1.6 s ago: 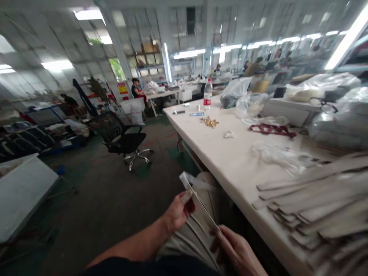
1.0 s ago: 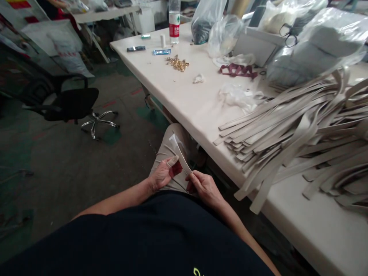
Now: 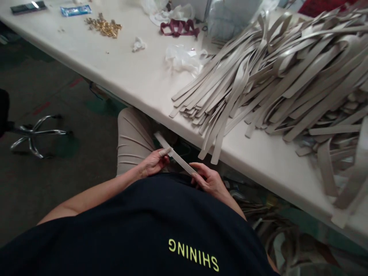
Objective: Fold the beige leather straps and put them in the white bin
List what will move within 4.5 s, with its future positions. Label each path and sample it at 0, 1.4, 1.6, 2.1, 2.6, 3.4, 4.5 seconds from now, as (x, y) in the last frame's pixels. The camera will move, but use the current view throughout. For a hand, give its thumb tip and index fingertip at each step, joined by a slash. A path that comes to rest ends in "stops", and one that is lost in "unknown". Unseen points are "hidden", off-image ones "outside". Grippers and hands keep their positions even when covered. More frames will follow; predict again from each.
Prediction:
beige leather strap: (183, 163) (195, 164) (195, 163) (196, 163) (198, 164) (203, 173) (255, 192)
translucent plastic sleeve: (160, 139) (183, 149) (180, 148) (184, 151) (181, 148) (195, 167) (247, 194)
left hand: (171, 149)/(168, 151) (192, 158)/(189, 159) (185, 152)/(181, 153) (191, 155)/(187, 157) (187, 151)/(184, 153) (145, 116)/(152, 112) (229, 194)/(222, 194)
right hand: (191, 173)/(187, 165) (199, 169)/(194, 162) (204, 177)/(197, 168) (201, 174)/(195, 172) (208, 174)/(199, 173) (271, 192)/(261, 195) (320, 209)/(295, 201)

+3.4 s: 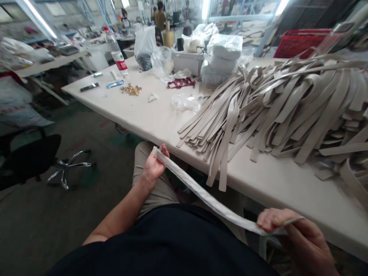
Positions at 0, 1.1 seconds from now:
beige leather strap: (210, 201) (267, 222)
translucent plastic sleeve: (201, 194) (258, 224)
left hand: (156, 148)/(162, 145) (243, 227)/(236, 228)
right hand: (285, 223)/(274, 226) (331, 238)/(303, 229)

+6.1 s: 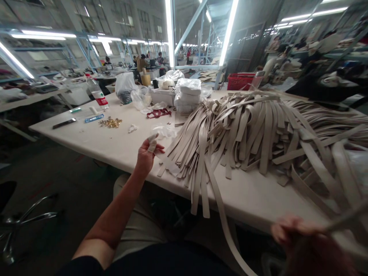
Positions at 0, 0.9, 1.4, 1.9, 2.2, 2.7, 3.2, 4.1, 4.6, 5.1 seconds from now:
beige leather strap: hidden (204, 174) (208, 174) (196, 181) (168, 213) (163, 208) (157, 209) (153, 211) (154, 212) (137, 211)
translucent plastic sleeve: (159, 135) (184, 183) (194, 199) (64, 170) (86, 214) (120, 205) (125, 200) (120, 202) (119, 204) (107, 204)
left hand: (156, 141)/(158, 137) (171, 203)/(173, 207) (187, 240)/(186, 244) (11, 186)/(27, 177) (128, 195)/(129, 193) (143, 196)/(145, 196) (152, 202)/(154, 203) (144, 208)/(143, 210) (148, 209)/(146, 212) (144, 209)/(143, 212)

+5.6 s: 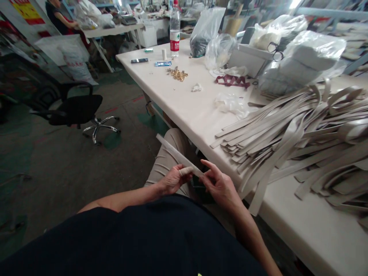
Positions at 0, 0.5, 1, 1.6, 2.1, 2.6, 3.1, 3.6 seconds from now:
beige leather strap: (187, 163) (199, 170) (209, 176) (209, 182) (200, 180) (194, 176) (186, 180) (268, 216)
translucent plastic sleeve: (170, 148) (175, 152) (176, 155) (177, 155) (177, 158) (183, 166) (186, 180) (246, 237)
left hand: (193, 167)/(190, 167) (191, 163)/(189, 164) (188, 164)/(189, 167) (187, 164)/(186, 166) (189, 168)/(186, 171) (175, 152)/(183, 155) (189, 143)/(194, 146) (234, 215)/(224, 218)
right hand: (204, 178)/(201, 163) (211, 188)/(206, 175) (232, 196)/(224, 193) (242, 210)/(231, 208) (220, 197)/(213, 198) (219, 186)/(206, 191) (234, 208)/(219, 207) outside/(325, 222)

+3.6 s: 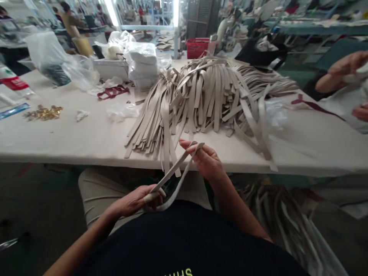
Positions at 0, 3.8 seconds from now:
left hand: (160, 194)/(164, 201) (117, 160)/(125, 161)
right hand: (196, 150)/(183, 153) (194, 179)/(189, 174)

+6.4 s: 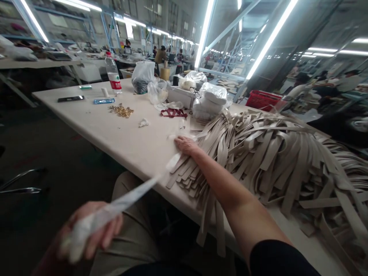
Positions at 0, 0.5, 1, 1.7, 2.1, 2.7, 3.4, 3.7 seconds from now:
beige leather strap: hidden hidden hidden (198, 178) (145, 211) (155, 204) (180, 228) (185, 209)
translucent plastic sleeve: hidden hidden (90, 188) (115, 198) (106, 197) (111, 207) (121, 219) (131, 212)
right hand: (176, 146)/(174, 143) (190, 140)/(186, 131) (215, 197)/(204, 194) (192, 182)/(185, 180) (157, 216)/(171, 223) (162, 210)/(173, 217) (205, 242)/(198, 239) (204, 213)/(207, 196)

